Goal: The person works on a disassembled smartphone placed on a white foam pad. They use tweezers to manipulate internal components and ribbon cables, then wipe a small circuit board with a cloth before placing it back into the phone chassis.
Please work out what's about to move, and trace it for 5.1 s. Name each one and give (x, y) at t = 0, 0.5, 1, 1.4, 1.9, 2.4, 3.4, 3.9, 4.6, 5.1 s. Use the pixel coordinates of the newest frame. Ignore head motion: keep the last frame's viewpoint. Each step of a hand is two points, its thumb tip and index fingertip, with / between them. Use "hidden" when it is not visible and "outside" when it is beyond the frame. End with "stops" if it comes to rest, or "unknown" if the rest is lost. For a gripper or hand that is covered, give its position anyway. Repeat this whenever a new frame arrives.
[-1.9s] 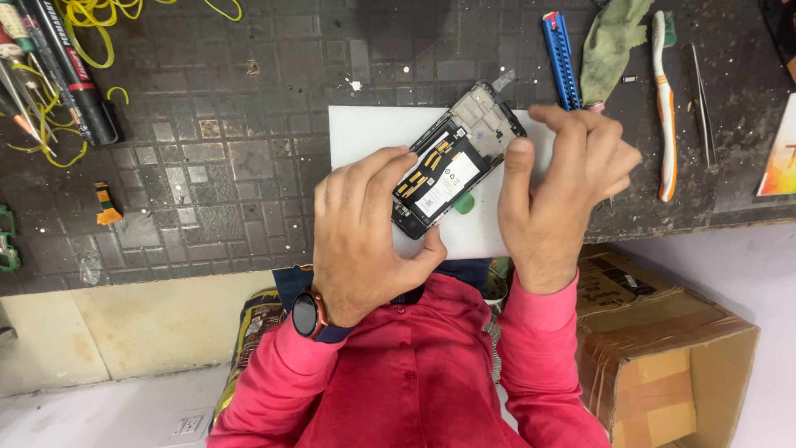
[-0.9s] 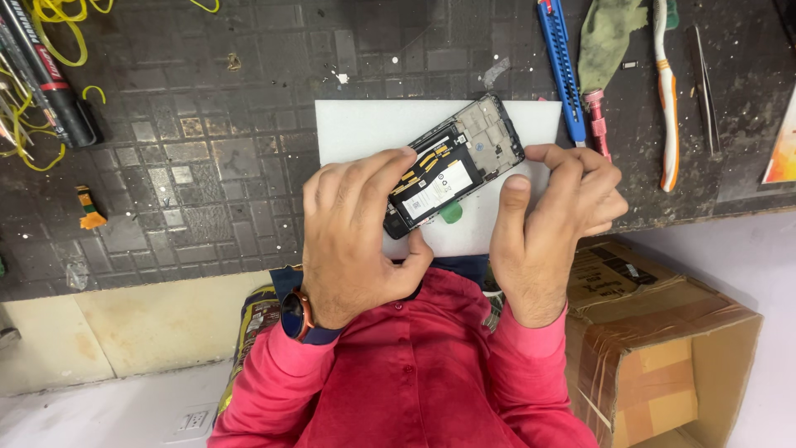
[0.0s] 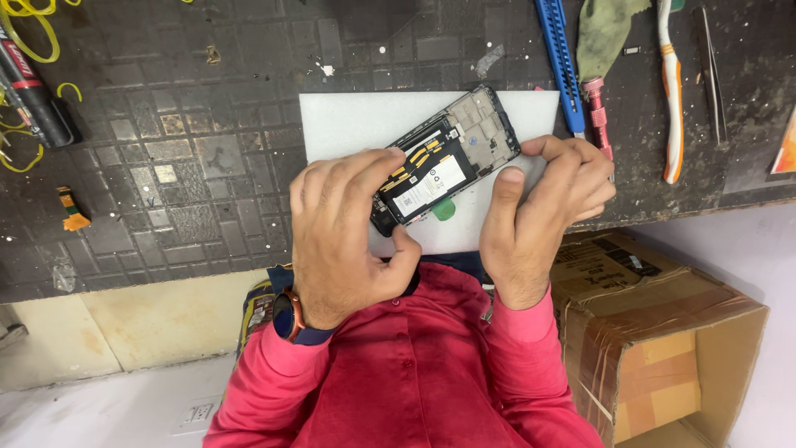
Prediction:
open smartphone chassis: (442, 161) (431, 176) (431, 176) (427, 176) (426, 176) (427, 173) stops
tiny black phone component: (632, 50) (632, 50) (632, 50) hidden hidden hidden (541, 192) (547, 181) (516, 164) (515, 161)
right hand: (508, 167)/(528, 153) (506, 166)/(522, 173) (559, 173)/(562, 171) (624, 88)/(628, 72) (642, 85)/(647, 75) (555, 161)/(551, 158) (548, 192)/(557, 189) (548, 181)/(557, 174) (522, 169)/(529, 166) (521, 166)/(529, 163)

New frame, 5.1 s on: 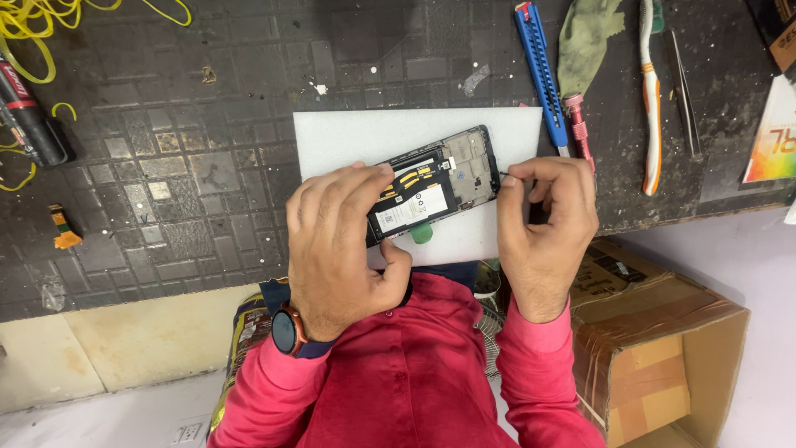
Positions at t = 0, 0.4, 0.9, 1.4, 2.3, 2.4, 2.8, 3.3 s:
tiny black phone component: (505, 174) (504, 171) (498, 164) (492, 162) hidden hidden hidden hidden
right hand: (512, 179)/(519, 176) (511, 179)/(515, 166) (504, 172)/(510, 167) (497, 171)/(502, 164) (510, 175)/(501, 163) (508, 174)/(500, 160) (507, 171)/(496, 152) (515, 175)/(510, 154)

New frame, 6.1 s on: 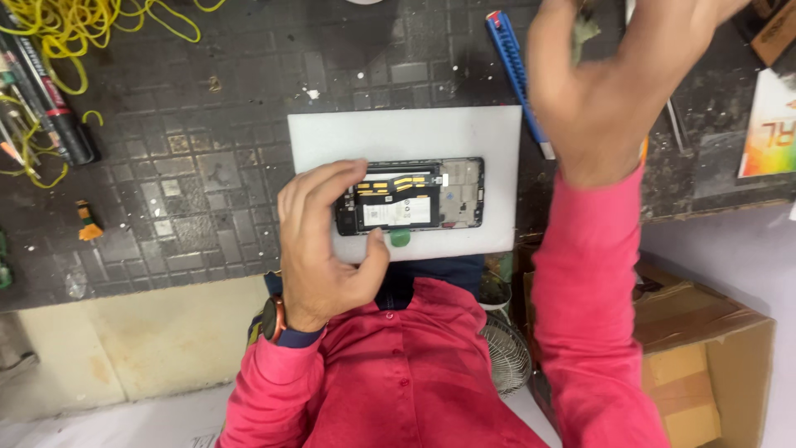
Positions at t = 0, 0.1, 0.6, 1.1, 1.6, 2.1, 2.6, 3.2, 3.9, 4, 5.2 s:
small circuit board: hidden (515, 31) (381, 342) (396, 301) (383, 260) (428, 247) (427, 223) (417, 223) stops
green cloth: (585, 27) (585, 27) (585, 27) (585, 27) (564, 43) (677, 30) (439, 261) (461, 234) (478, 276) (474, 267) (588, 73)
left hand: (371, 231)/(353, 172) (370, 232)/(357, 185) (389, 374)/(383, 247) (390, 338)/(406, 252) (362, 293)/(404, 199) (426, 281)/(447, 203) (417, 257)/(439, 178) (412, 251)/(431, 175) (417, 250)/(427, 191) stops
right hand: (575, 12)/outside (534, 91)/(551, 100) (373, 353)/(398, 377) (389, 320)/(409, 342) (567, 80)/(604, 28) (694, 53)/(742, 32) (436, 257)/(431, 237) (434, 240)/(439, 225) (458, 270)/(459, 252) (453, 262)/(454, 244) (427, 269)/(465, 234)

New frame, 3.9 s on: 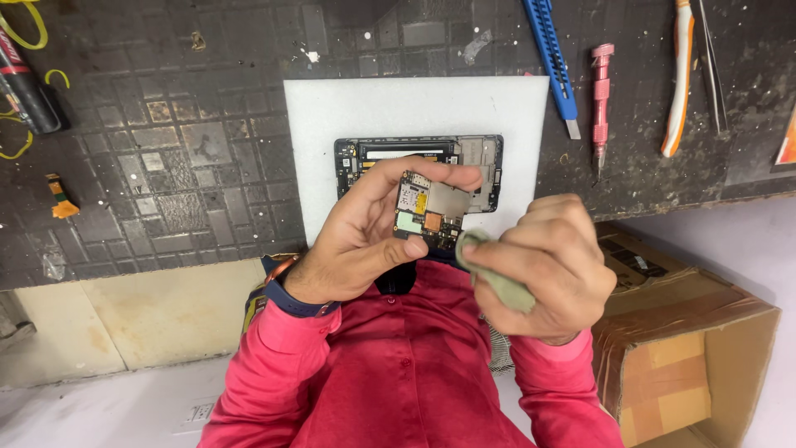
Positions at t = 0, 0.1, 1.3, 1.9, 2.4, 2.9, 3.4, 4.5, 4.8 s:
small circuit board: (430, 212) (430, 213) (431, 218) (491, 200) (495, 208) (541, 188) (504, 172) (490, 175) (491, 176)
green cloth: (495, 274) (490, 263) (648, 27) stops
left hand: (425, 244)/(437, 173) (424, 244)/(436, 173) (424, 248)/(433, 174) (442, 258)/(459, 174) (443, 253)/(464, 172) (419, 226)/(442, 188) (412, 224)/(431, 207) (411, 222)/(428, 215) (411, 221)/(429, 214)
right hand: (469, 263)/(473, 246) (463, 254)/(467, 237) (436, 262)/(481, 226) (510, 200)/(534, 164) (516, 211)/(526, 156) (555, 188)/(585, 158) (515, 173)/(541, 143) (507, 167)/(518, 138) (506, 162)/(514, 134)

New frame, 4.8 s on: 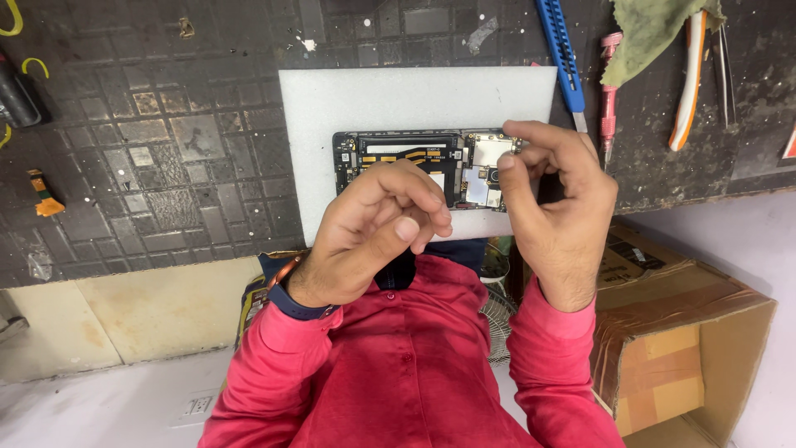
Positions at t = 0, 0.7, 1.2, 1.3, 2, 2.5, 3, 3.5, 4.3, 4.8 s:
small circuit board: (490, 171) (556, 152) (536, 102) (504, 96) (448, 92) stops
metal tweezers: (725, 77) (725, 77) (725, 77) (725, 77) hidden hidden (667, 171) (551, 184) (544, 263) (542, 215)
left hand: (407, 218)/(426, 210) (405, 221)/(426, 205) (408, 232)/(424, 208) (407, 234)/(425, 210) (410, 232)/(430, 211) (410, 231)/(429, 209) (381, 319)/(392, 317) (432, 122)/(438, 101) (462, 215)/(466, 197) (446, 170)/(443, 153)
right hand: (505, 155)/(515, 126) (582, 136)/(591, 118) (558, 88)/(551, 75) (518, 81)/(508, 65) (694, 76)/(708, 42) (784, 124)/(783, 119) (588, 154)/(628, 157) (504, 163)/(527, 157) (512, 237)/(524, 232) (503, 199)/(521, 194)

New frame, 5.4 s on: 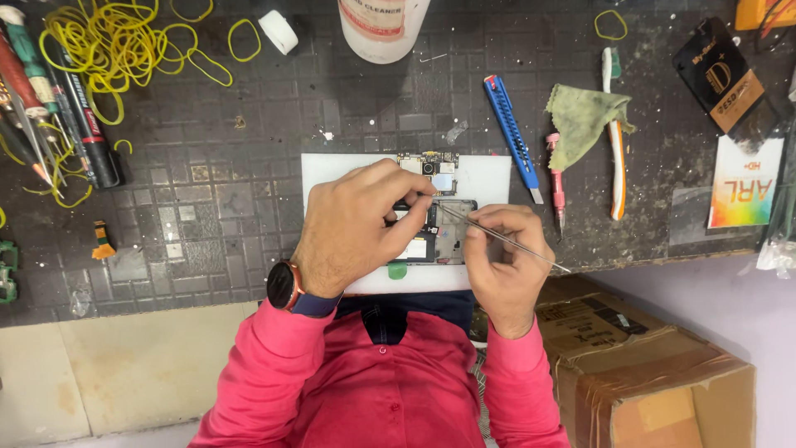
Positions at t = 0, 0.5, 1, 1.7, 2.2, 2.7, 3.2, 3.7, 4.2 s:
metal tweezers: (502, 238) (505, 238) (509, 234) (508, 237) (509, 234) (503, 240) (493, 249) stops

